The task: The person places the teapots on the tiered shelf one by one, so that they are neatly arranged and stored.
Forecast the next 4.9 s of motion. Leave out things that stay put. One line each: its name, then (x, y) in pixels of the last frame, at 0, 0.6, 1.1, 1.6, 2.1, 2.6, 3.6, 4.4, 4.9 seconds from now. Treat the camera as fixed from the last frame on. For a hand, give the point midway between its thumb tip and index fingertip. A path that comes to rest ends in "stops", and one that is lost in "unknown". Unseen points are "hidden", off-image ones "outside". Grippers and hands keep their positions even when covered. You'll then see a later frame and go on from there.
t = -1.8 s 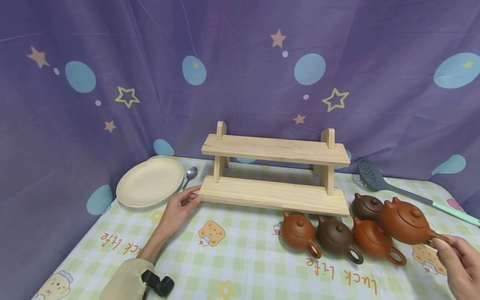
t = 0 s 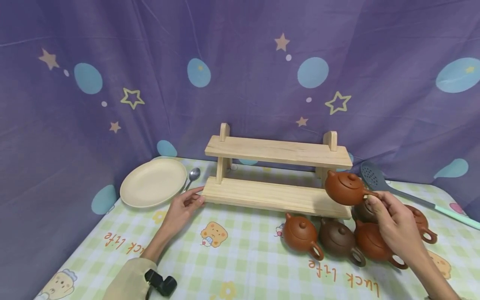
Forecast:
reddish-brown clay teapot: (346, 188) (330, 178) (318, 171) (302, 162) (288, 158) (277, 153) (258, 145) (253, 142) (253, 142)
right hand: (362, 199) (345, 187) (331, 179) (315, 170) (300, 164) (288, 160) (265, 152) (258, 148) (264, 149)

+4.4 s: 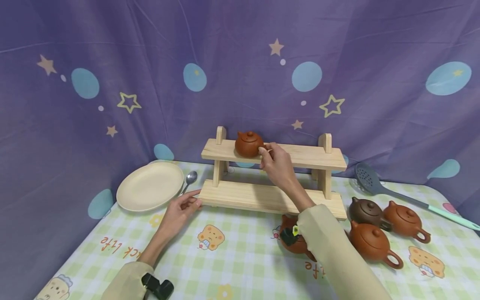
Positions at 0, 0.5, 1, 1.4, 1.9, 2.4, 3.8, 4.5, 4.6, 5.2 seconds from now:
right hand: (253, 151) (260, 152) (279, 166) (309, 182) (354, 205) (384, 224) (390, 255) (387, 258) (387, 259) (391, 254)

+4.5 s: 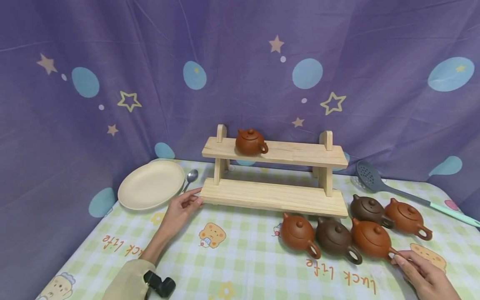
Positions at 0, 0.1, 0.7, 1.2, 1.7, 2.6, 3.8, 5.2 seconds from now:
reddish-brown clay teapot: (371, 239) (371, 239) (372, 239) (371, 233) (370, 226) (355, 207) (331, 183) (304, 163)
right hand: (388, 256) (388, 256) (392, 252) (392, 251) (391, 241) (376, 222) (350, 196) (319, 171)

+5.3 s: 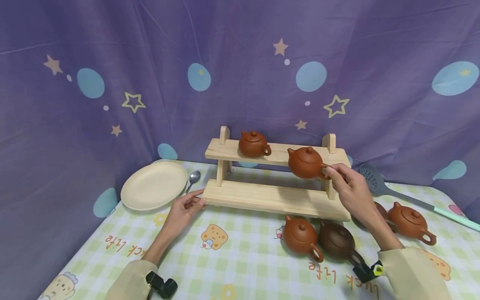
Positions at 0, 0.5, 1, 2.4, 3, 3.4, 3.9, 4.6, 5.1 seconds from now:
reddish-brown clay teapot: (305, 163) (298, 157) (292, 152) (287, 148) stops
right hand: (320, 172) (312, 165) (304, 159) (297, 156) (310, 163) (324, 180) (337, 200) (351, 218) (359, 235)

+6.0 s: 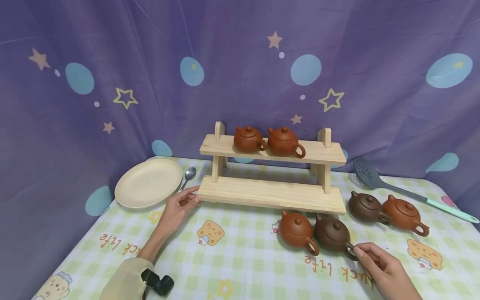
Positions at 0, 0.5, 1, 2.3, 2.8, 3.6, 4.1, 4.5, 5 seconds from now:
dark brown clay teapot: (331, 233) (332, 234) (332, 233) (334, 232) (337, 226) (336, 210) (334, 200) (333, 191) (331, 180)
right hand: (348, 249) (344, 251) (343, 252) (350, 246) (353, 240) (353, 226) (353, 215) (350, 205) (348, 194)

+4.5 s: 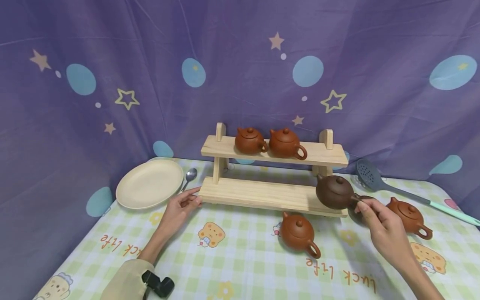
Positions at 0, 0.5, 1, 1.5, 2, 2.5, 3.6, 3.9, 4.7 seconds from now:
dark brown clay teapot: (335, 193) (333, 181) (332, 175) (332, 166) (328, 160) (323, 153) (320, 146) stops
right hand: (352, 207) (350, 196) (350, 189) (347, 180) (342, 171) (336, 163) (331, 155) (330, 155) (338, 156)

